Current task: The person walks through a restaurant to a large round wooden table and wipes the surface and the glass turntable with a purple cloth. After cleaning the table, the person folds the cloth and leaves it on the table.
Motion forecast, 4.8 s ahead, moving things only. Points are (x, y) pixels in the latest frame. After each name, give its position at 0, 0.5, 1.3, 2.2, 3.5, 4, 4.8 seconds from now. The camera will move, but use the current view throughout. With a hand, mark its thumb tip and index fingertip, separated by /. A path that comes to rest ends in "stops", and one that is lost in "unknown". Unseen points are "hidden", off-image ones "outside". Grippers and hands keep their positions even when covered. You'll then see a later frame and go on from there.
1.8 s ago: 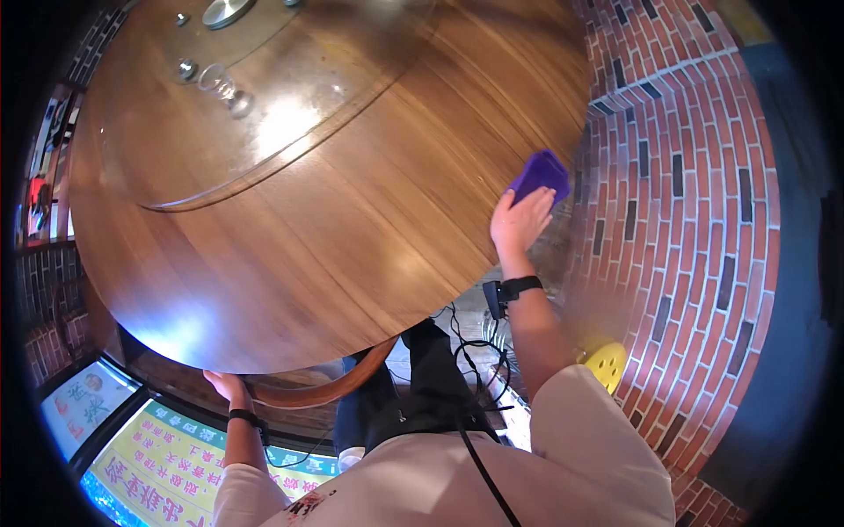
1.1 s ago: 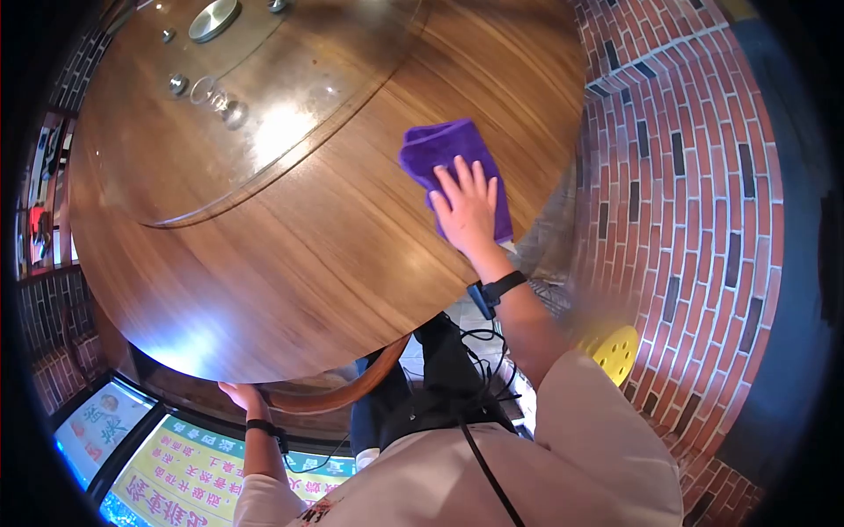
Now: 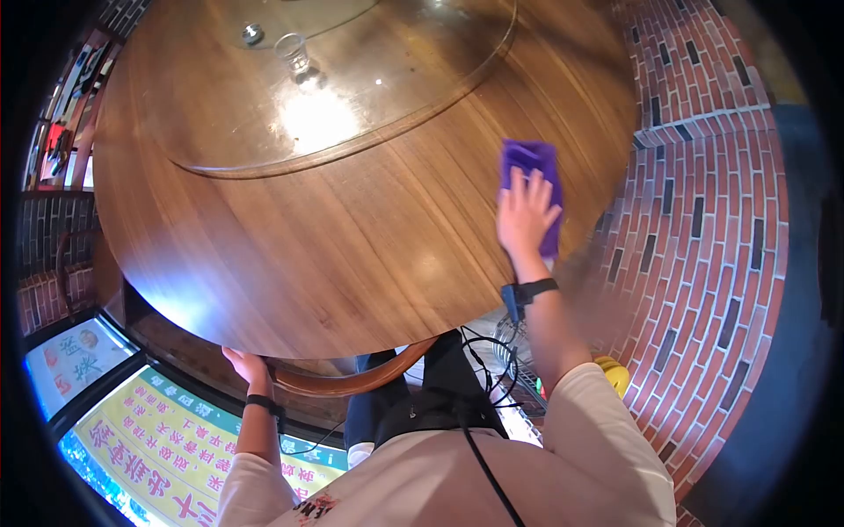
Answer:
purple cloth: (530, 191) (548, 212) (529, 129) (406, 192) (548, 248) (608, 202) (593, 206)
left hand: (231, 339)/(225, 337) (230, 339)/(224, 340) (230, 339)/(224, 337) (231, 343)/(228, 340) (229, 336)/(225, 333) (280, 398)/(286, 392) (420, 334)/(438, 318)
right hand: (504, 193)/(518, 172) (522, 214)/(523, 202) (503, 126)/(508, 108) (381, 215)/(371, 197) (515, 249)/(519, 232) (590, 199)/(592, 188) (575, 229)/(569, 213)

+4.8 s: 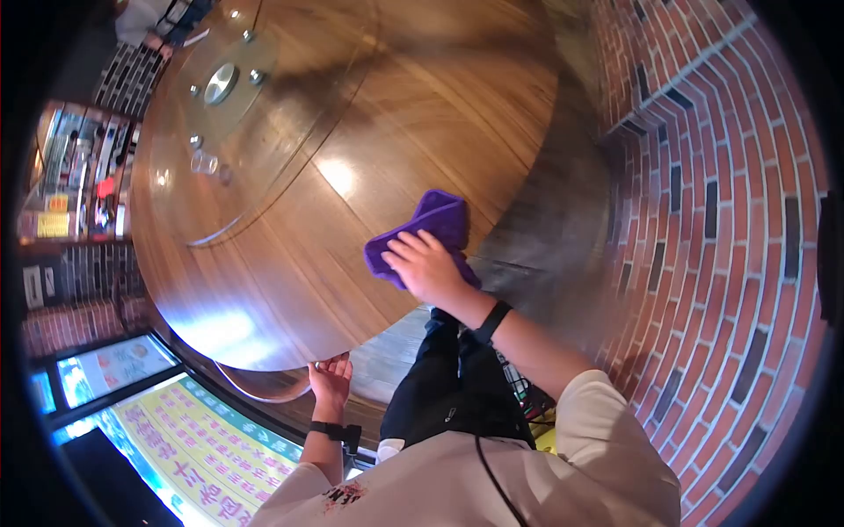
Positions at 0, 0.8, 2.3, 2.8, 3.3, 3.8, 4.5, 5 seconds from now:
purple cloth: (425, 240) (440, 175) (419, 179) (432, 195) (430, 204) (422, 205) (381, 220) (315, 216)
left hand: (307, 361)/(329, 350) (327, 354)/(350, 366) (326, 154)/(327, 153) (411, 245)/(409, 241) (388, 333)/(390, 337) (325, 364)/(342, 353) (302, 365)/(316, 356) (300, 362)/(317, 357)
right hand: (397, 271)/(387, 255) (431, 217)/(425, 196) (484, 102)/(459, 100) (496, 201)/(486, 198) (495, 122)/(484, 112) (462, 198)/(438, 197) (362, 254)/(342, 235) (295, 249)/(279, 233)

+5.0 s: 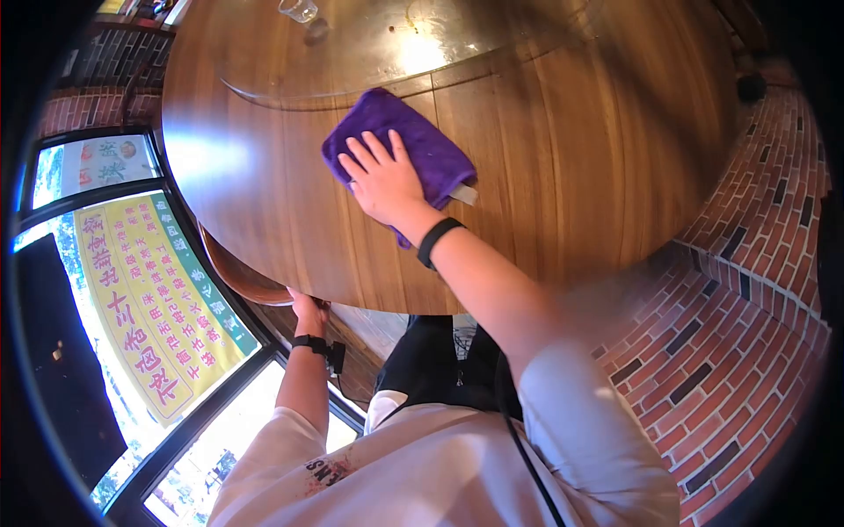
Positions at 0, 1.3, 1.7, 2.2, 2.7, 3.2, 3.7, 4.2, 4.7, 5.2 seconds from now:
purple cloth: (398, 157) (550, 146) (592, 146) (593, 212) (656, 203) (567, 249) (629, 193) (631, 190) (710, 147) (553, 136)
left hand: (288, 275)/(308, 276) (292, 275)/(304, 277) (295, 275)/(301, 274) (294, 275)/(301, 274) (292, 273)/(297, 270) (293, 274)/(300, 276) (290, 271)/(294, 271) (327, 301)/(350, 280) (388, 308)/(395, 289) (393, 315)/(403, 298)
right hand: (355, 181)/(347, 152) (507, 131)/(523, 103) (566, 131)/(581, 110) (574, 222)/(570, 203) (637, 201)/(646, 178) (543, 289)/(539, 261) (593, 206)/(601, 173) (611, 219)/(606, 188) (688, 151)/(697, 126) (540, 184)/(518, 149)

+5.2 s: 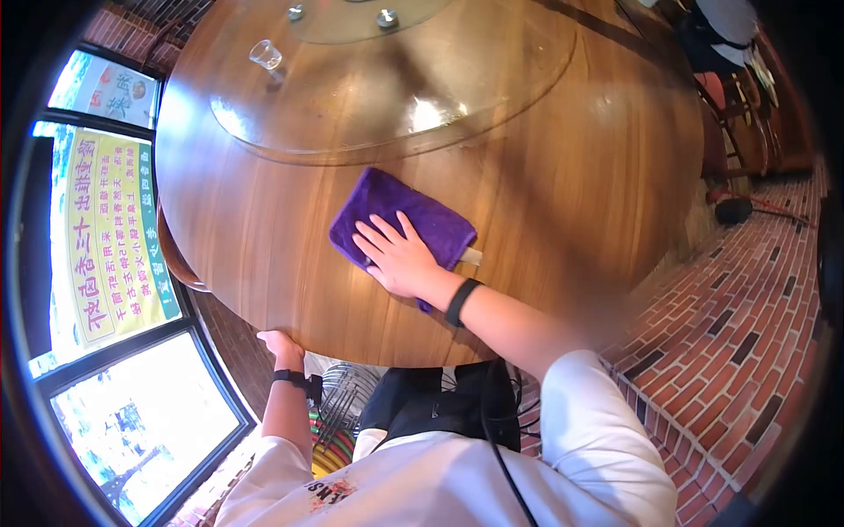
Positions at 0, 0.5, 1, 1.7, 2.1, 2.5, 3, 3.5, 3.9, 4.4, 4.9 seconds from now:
purple cloth: (402, 232) (481, 154) (417, 173) (582, 176) (436, 216) (483, 165) (366, 184) (415, 173) (331, 215) (348, 203) (256, 269)
right hand: (372, 271)/(360, 237) (451, 154)/(463, 127) (380, 192)/(382, 159) (559, 170)/(573, 147) (400, 241)/(396, 207) (445, 159)/(455, 131) (341, 194)/(342, 164) (404, 179)/(401, 151) (328, 234)/(314, 209) (347, 202)/(340, 174) (274, 273)/(263, 248)

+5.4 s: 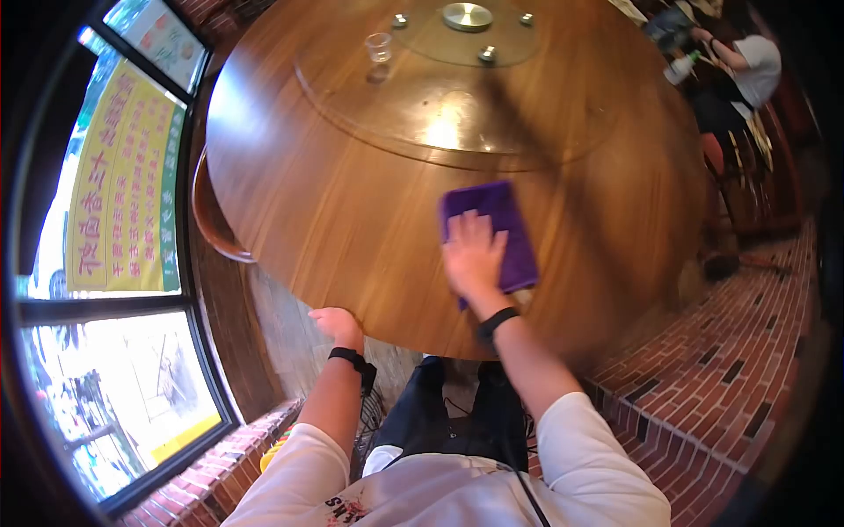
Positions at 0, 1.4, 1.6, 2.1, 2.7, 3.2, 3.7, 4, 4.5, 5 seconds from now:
purple cloth: (488, 238) (498, 260) (538, 246) (544, 227) (544, 227) (544, 227) (544, 227) (544, 227) (548, 246) (480, 245)
right hand: (450, 247)/(458, 220) (455, 285)/(459, 254) (506, 259)/(516, 231) (391, 174)/(389, 149) (345, 154)/(354, 134) (369, 169)/(379, 146) (418, 185)/(431, 164) (460, 191)/(474, 168) (544, 252)/(549, 227) (460, 270)/(467, 235)

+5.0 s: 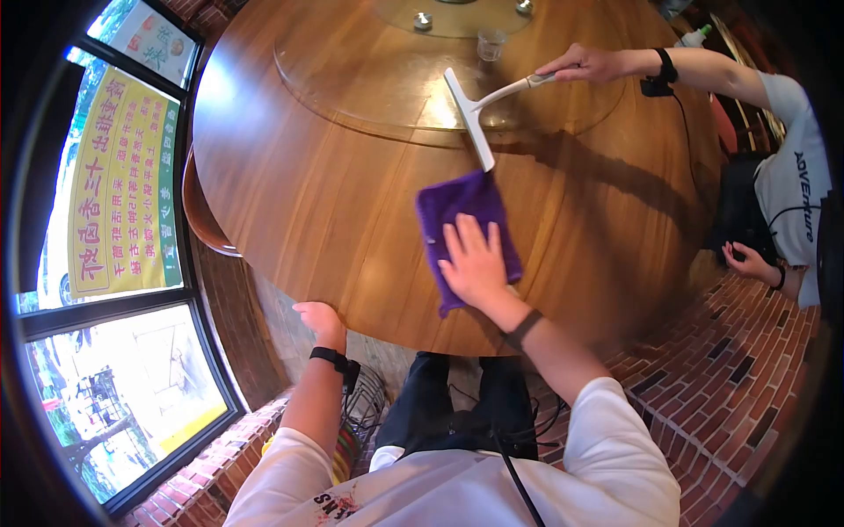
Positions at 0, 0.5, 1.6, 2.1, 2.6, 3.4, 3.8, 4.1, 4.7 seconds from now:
purple cloth: (467, 237) (603, 253) (542, 230) (588, 268) (599, 218) (500, 183) (581, 165) (652, 210) (592, 164)
right hand: (447, 262)/(454, 225) (586, 261)/(603, 244) (529, 240)/(542, 219) (577, 269)/(581, 254) (580, 218)/(598, 199) (462, 199)/(463, 168) (551, 161)/(564, 142) (635, 194)/(652, 188) (564, 156)/(578, 140)

